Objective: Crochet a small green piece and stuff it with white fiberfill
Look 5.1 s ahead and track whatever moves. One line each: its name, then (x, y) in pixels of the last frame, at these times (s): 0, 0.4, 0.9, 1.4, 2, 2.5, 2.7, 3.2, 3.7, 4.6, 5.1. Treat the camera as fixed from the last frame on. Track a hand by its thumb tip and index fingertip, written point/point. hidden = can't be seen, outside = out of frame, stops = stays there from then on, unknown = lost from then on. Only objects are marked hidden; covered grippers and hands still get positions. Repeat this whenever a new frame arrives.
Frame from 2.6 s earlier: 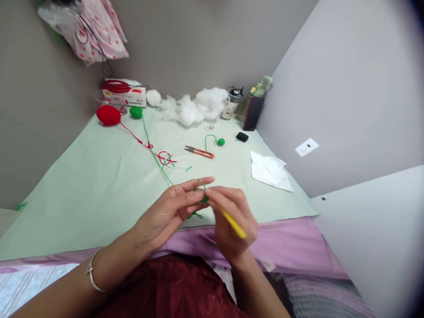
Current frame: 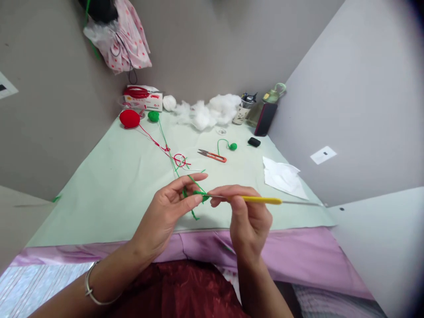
yellow-handled crochet hook: (260, 200) (245, 232) (252, 204) (249, 197) (256, 189) (243, 228) (234, 230) (232, 227) (254, 193) (224, 241) (248, 203)
small green crochet piece: (203, 197) (208, 197) (212, 197) (212, 197) (212, 196) (209, 194) (202, 210) (207, 203) (212, 197) stops
green yarn strand: (174, 168) (177, 168) (179, 168) (181, 166) (182, 165) (182, 165) (184, 165) (184, 166) (182, 167) stops
left hand: (205, 193)/(205, 176) (212, 195)/(210, 175) (215, 193)/(214, 176) (214, 194)/(215, 180) (211, 190)/(215, 180) (212, 195)/(213, 180) (213, 191)/(214, 178) (217, 192)/(216, 178) (214, 196)/(214, 181) (215, 196)/(213, 177) (213, 194)/(213, 176)
right hand: (234, 197)/(220, 195) (219, 209)/(210, 200) (224, 195)/(215, 192) (229, 191)/(221, 190) (241, 188)/(231, 191) (220, 206)/(211, 199) (220, 204)/(211, 198) (219, 201)/(212, 194) (233, 190)/(224, 190) (213, 209)/(205, 201) (222, 196)/(215, 192)

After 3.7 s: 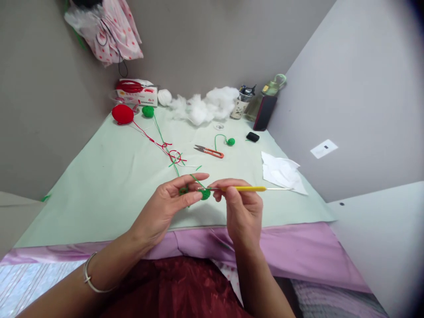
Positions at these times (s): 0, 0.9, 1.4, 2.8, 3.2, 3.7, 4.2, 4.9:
yellow-handled crochet hook: (248, 189) (216, 240) (242, 199) (251, 213) (241, 226) (250, 203) (248, 188) (271, 195)
small green crochet piece: (205, 193) (203, 194) (203, 195) (200, 191) (204, 195) (205, 195) (209, 197) (266, 214)
green yarn strand: (172, 163) (171, 163) (170, 163) (173, 162) (176, 163) (174, 163) (173, 161) (151, 162)
left hand: (206, 193)/(207, 177) (207, 193)/(205, 172) (205, 190)/(206, 171) (202, 191)/(206, 177) (206, 188)/(208, 173) (207, 192)/(208, 171) (214, 198)/(216, 180) (179, 196)/(189, 192)
right hand: (226, 186)/(216, 186) (206, 206)/(196, 198) (215, 193)/(206, 189) (222, 202)/(213, 197) (217, 203)/(208, 196) (225, 193)/(215, 193) (231, 186)/(221, 190) (265, 194)/(259, 198)

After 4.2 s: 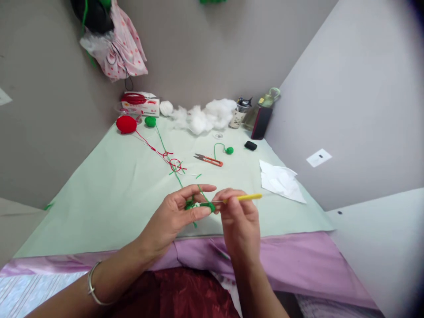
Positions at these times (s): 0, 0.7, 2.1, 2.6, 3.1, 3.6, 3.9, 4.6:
yellow-handled crochet hook: (245, 198) (268, 204) (328, 200) (359, 205) (325, 191) (254, 191) (261, 205) (256, 207)
small green crochet piece: (209, 207) (263, 223) (341, 208) (369, 212) (332, 197) (229, 203) (223, 215) (218, 203)
green yarn strand: (174, 171) (155, 173) (185, 187) (162, 178) (130, 159) (139, 170) (127, 165) (143, 169)
left hand: (213, 208)/(215, 190) (180, 205)/(190, 202) (214, 194)/(215, 198) (115, 159)/(115, 163) (59, 132)/(58, 126) (186, 205)/(205, 164) (152, 140)/(215, 173) (220, 204)/(219, 172)
right hand: (229, 196)/(220, 200) (261, 204)/(257, 208) (330, 198)/(344, 197) (359, 212)/(361, 216) (320, 190)/(336, 191) (232, 187)/(231, 190) (230, 200)/(230, 202) (228, 199)/(227, 196)

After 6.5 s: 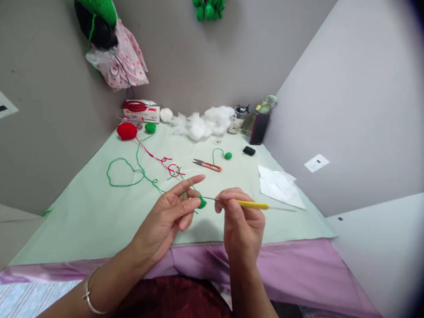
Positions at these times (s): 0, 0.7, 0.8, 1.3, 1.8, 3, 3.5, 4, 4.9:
yellow-handled crochet hook: (252, 205) (221, 239) (248, 217) (257, 206) (245, 199) (222, 259) (236, 234) (242, 216) (253, 252)
small green crochet piece: (201, 202) (204, 204) (205, 205) (199, 203) (202, 208) (198, 205) (197, 203) (200, 210) (194, 209)
left hand: (206, 196)/(204, 178) (209, 200)/(206, 178) (207, 198)/(211, 183) (204, 198)/(208, 185) (202, 205)/(204, 184) (202, 203)/(203, 180) (205, 201)/(202, 179) (208, 210)/(208, 189) (199, 208)/(197, 188)
right hand: (229, 199)/(220, 200) (209, 211)/(201, 202) (224, 205)/(216, 199) (233, 200)/(224, 201) (229, 196)/(219, 200) (207, 221)/(195, 215) (210, 213)/(202, 206) (215, 208)/(206, 209) (217, 226)/(204, 220)

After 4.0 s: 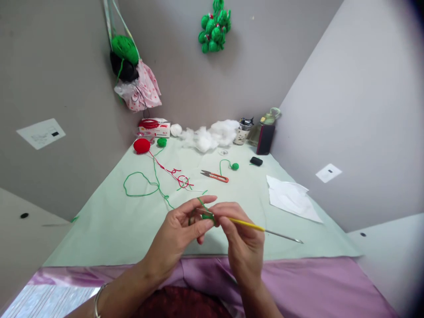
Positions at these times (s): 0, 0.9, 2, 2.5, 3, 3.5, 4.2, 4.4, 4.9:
yellow-handled crochet hook: (247, 224) (259, 259) (252, 222) (256, 210) (215, 276) (244, 245) (256, 210) (262, 215) (236, 261)
green yarn strand: (158, 185) (163, 187) (160, 195) (159, 196) (157, 195) (163, 197) (164, 197) (165, 195) (165, 192)
left hand: (215, 218)/(216, 199) (208, 217)/(205, 198) (210, 219)/(212, 200) (206, 215)/(208, 198) (207, 219)/(203, 190) (209, 215)/(206, 191) (208, 212)/(212, 200) (206, 213)/(209, 198) (211, 212)/(211, 192)
right hand: (222, 217)/(214, 217) (224, 234)/(212, 227) (227, 214)/(216, 217) (236, 209)/(224, 213) (209, 235)/(196, 227) (214, 223)/(204, 216) (237, 207)/(225, 210) (239, 213)/(225, 212) (220, 228)/(208, 221)

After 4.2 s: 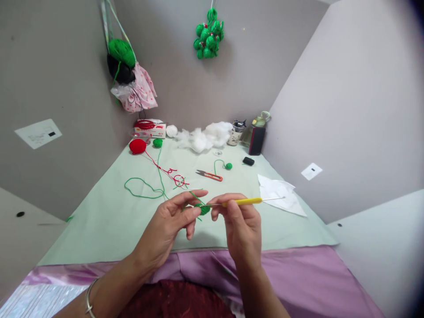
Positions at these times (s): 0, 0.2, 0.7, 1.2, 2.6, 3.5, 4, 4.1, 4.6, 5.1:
yellow-handled crochet hook: (245, 201) (250, 205) (227, 245) (219, 242) (240, 216) (247, 204) (235, 240) (256, 219) (253, 221) (246, 204)
left hand: (203, 205)/(206, 195) (202, 206)/(204, 193) (206, 205)/(206, 188) (209, 204)/(209, 190) (212, 208)/(210, 190) (206, 208)/(208, 195) (208, 206)/(210, 193) (206, 204)/(209, 192) (206, 202)/(210, 194) (208, 207)/(209, 193)
right hand: (229, 200)/(218, 202) (230, 205)/(218, 204) (214, 220)/(203, 212) (211, 217)/(202, 209) (219, 209)/(211, 208) (232, 204)/(222, 206) (218, 219)/(208, 212) (231, 211)/(221, 207) (228, 212)/(219, 207) (233, 204)/(222, 205)

